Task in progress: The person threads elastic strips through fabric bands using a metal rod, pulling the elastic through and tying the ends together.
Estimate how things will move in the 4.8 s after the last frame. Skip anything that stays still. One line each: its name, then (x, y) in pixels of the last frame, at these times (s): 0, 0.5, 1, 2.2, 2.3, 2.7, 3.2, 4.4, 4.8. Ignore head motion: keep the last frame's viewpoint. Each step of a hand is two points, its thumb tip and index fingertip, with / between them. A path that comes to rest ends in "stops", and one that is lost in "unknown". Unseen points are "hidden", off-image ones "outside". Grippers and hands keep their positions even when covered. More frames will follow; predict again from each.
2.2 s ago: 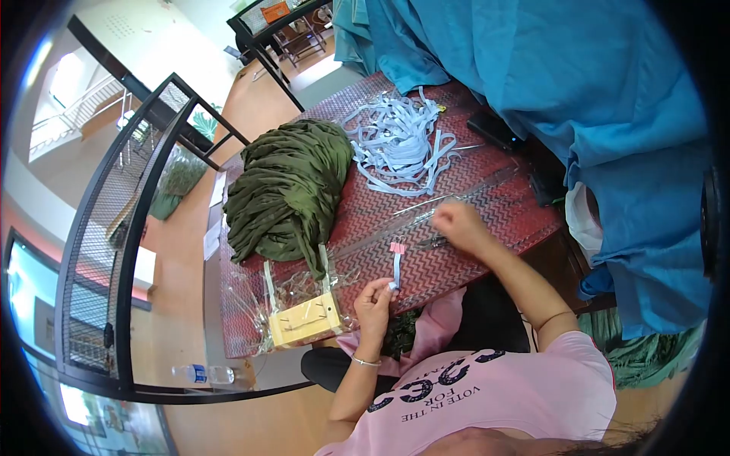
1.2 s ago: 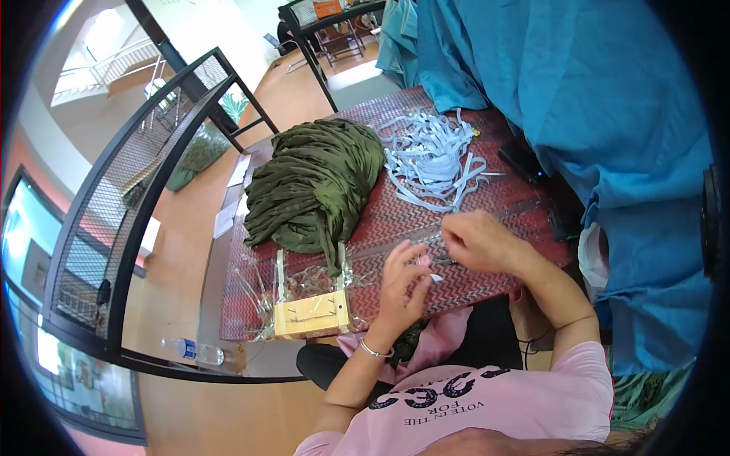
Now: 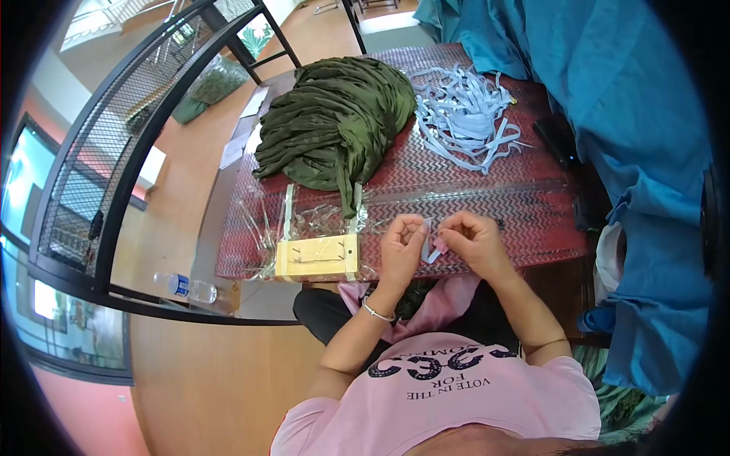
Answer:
light blue elastic strip with pink clip: (431, 255) (431, 259) (430, 261) (438, 262) (438, 263) (436, 268) (437, 258) (553, 199) (548, 202)
thin metal threading rod: (432, 230) (433, 237) (433, 242) (450, 244) (448, 248) hidden hidden hidden hidden
small black thread snips: (496, 223) (496, 223) (496, 223) (496, 223) (496, 223) (496, 223) (496, 223) (496, 223) (480, 218)
left hand: (424, 225)/(423, 223) (425, 237)/(425, 233) (423, 246)/(423, 243) (440, 258)/(442, 265) (439, 258)/(442, 265) (439, 254)/(442, 261) (437, 253)/(441, 260) (397, 446)/(432, 446) (395, 436)/(448, 438)
right hand: (444, 234)/(443, 231) (438, 240)/(439, 239) (440, 243)/(441, 243) (450, 249)/(448, 247) (450, 250)/(448, 249) (447, 247)/(441, 245) (448, 245)/(440, 242) (496, 217)/(497, 205) (487, 217)/(482, 194)

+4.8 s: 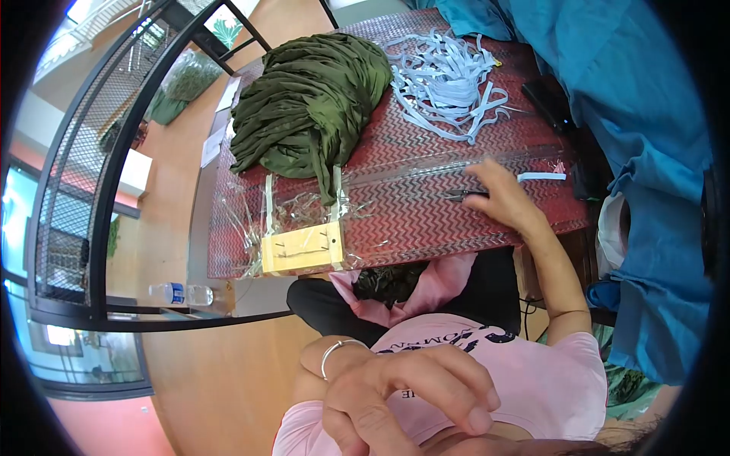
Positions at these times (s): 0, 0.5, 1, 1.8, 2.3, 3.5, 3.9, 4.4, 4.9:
light blue elastic strip with pink clip: (543, 176) (542, 175) (546, 179) (510, 189) (512, 196) (484, 210) (487, 219) (478, 233) (481, 221)
thin metal threading rod: hidden hidden hidden hidden hidden hidden hidden (395, 262) (386, 214)
small black thread snips: (469, 195) (495, 143) stops
olive green fabric band: (324, 179) (324, 179) (329, 165) (383, 185) (404, 209) (395, 200) (408, 203) (402, 201) (417, 200)
left hand: outside (377, 416)/(431, 416) (326, 157)/(316, 159) (443, 207)/(454, 199) (357, 174)/(360, 167) (371, 219)/(379, 203) (372, 207)/(385, 192) (371, 229)/(383, 222) (408, 252)/(402, 249)
right hand: (476, 193)/(469, 168) (480, 188)/(472, 177) (486, 193)/(484, 189) (453, 227)/(454, 219) (489, 236)/(492, 237) (415, 231)/(422, 234) (434, 248)/(440, 256) (424, 274)/(419, 270) (399, 229)/(398, 227)

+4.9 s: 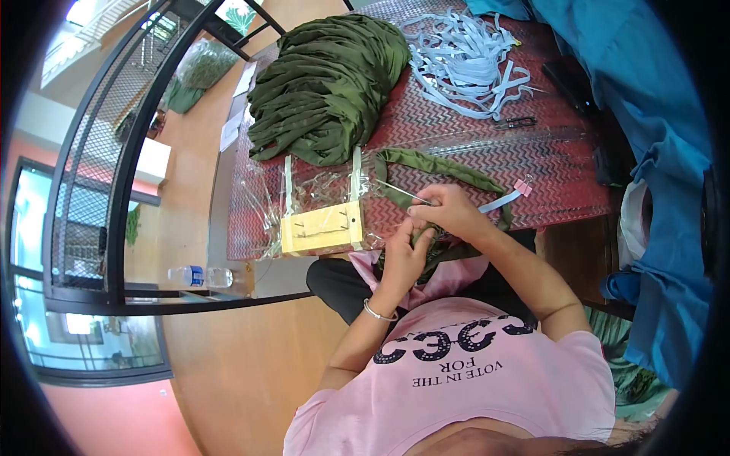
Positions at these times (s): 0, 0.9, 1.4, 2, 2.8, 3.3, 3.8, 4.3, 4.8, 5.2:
light blue elastic strip with pink clip: (503, 201) (459, 184) (517, 188) (518, 200) hidden hidden (497, 213) (501, 202) (501, 207) (475, 217)
thin metal threading rod: (406, 193) (459, 145) (492, 114) (470, 223) hidden hidden hidden hidden hidden hidden
olive green fabric band: (438, 179) (446, 193) (456, 181) (455, 179) (459, 188) (447, 156) (410, 187) (412, 190) (422, 198) (416, 189)
left hand: (429, 232)/(422, 230) (419, 212)/(442, 207) (440, 207)/(443, 203) (442, 207)/(442, 206) (464, 208)/(475, 203) (417, 133)/(442, 153) (432, 199)/(441, 200) (430, 186)/(434, 192) (411, 180)/(414, 184) (366, 155)/(369, 159)
right hand: (419, 208)/(419, 207) (454, 143)/(452, 137) (502, 128)/(493, 109) (497, 241)/(484, 226) (492, 209)/(486, 191) (490, 194)/(486, 181) (454, 218)/(447, 207) (464, 196)/(462, 186) (452, 218)/(450, 221) (477, 210)/(482, 217)

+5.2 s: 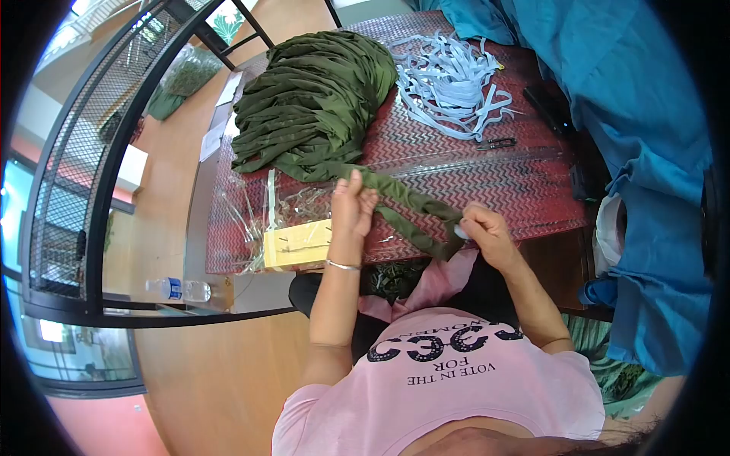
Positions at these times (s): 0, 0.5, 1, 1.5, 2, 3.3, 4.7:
light blue elastic strip with pink clip: (461, 231) (443, 218) (444, 207) (445, 197) (446, 205) hidden hidden
olive green fabric band: (405, 205) (409, 162) (418, 160) (411, 179) (413, 182) (386, 187) (402, 200)
left hand: (356, 171)/(358, 175) (365, 96)/(368, 100) (410, 144)/(415, 149) (424, 212)/(425, 220) (427, 204)/(430, 208) (360, 164)/(366, 169) (419, 214)/(421, 222)
right hand: (463, 225)/(467, 232) (486, 176)/(490, 155) (434, 185)/(438, 162) (440, 221)/(434, 199) (439, 218)/(435, 214) (435, 236)/(431, 191) (430, 221)/(430, 209)

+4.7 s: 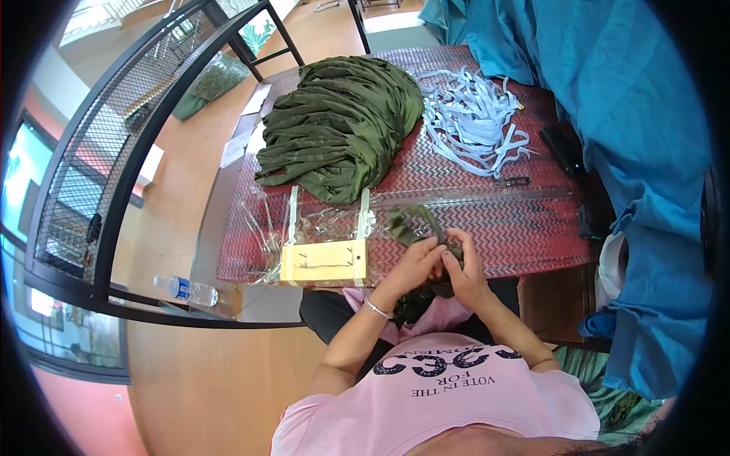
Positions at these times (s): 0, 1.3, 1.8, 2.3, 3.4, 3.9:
olive green fabric band: (424, 229) (428, 222) (432, 232) (443, 244) (442, 257) (439, 262)
left hand: (438, 243)/(438, 251) (417, 202)/(412, 215) (419, 207)/(418, 221) (461, 252)/(461, 258) (404, 233)/(431, 241) (415, 233)/(429, 231)
right hand: (450, 250)/(450, 239) (456, 247)/(468, 209) (451, 255)/(452, 233) (458, 245)/(451, 229) (459, 268)/(458, 253) (455, 274)/(452, 258)

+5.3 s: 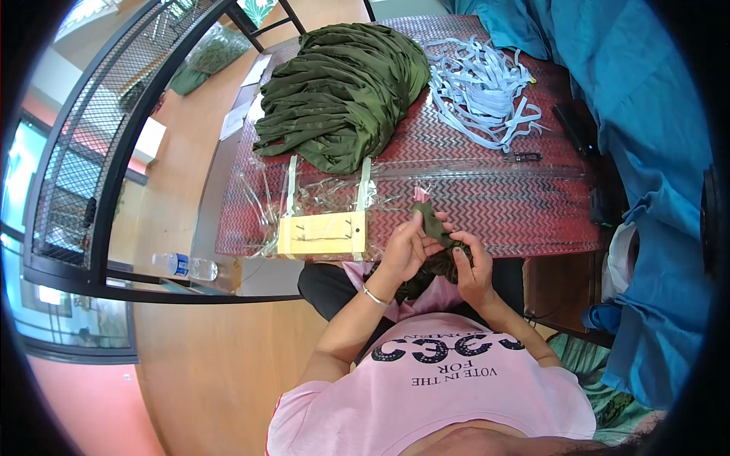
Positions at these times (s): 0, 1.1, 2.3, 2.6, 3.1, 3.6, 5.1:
light blue elastic strip with pink clip: (420, 195) (425, 189) (458, 200) (467, 205) (481, 214) hidden (483, 234)
thin metal threading rod: hidden hidden (488, 190) (508, 188) (506, 195) (512, 205) (543, 199)
olive green fabric band: (437, 239) (431, 234) (443, 217) (455, 216) (450, 229) (460, 228) (456, 244)
left hand: (416, 211)/(441, 213) (427, 209)/(439, 211) (442, 233)/(437, 224) (435, 236)/(427, 230) (441, 247)/(440, 225) (444, 236)/(445, 223) (445, 263)/(444, 243)
right hand: (459, 249)/(456, 236) (451, 216)/(443, 211) (472, 189)/(473, 204) (506, 181)/(507, 196) (512, 182)/(512, 201) (517, 189)/(521, 209) (558, 179)/(540, 199)

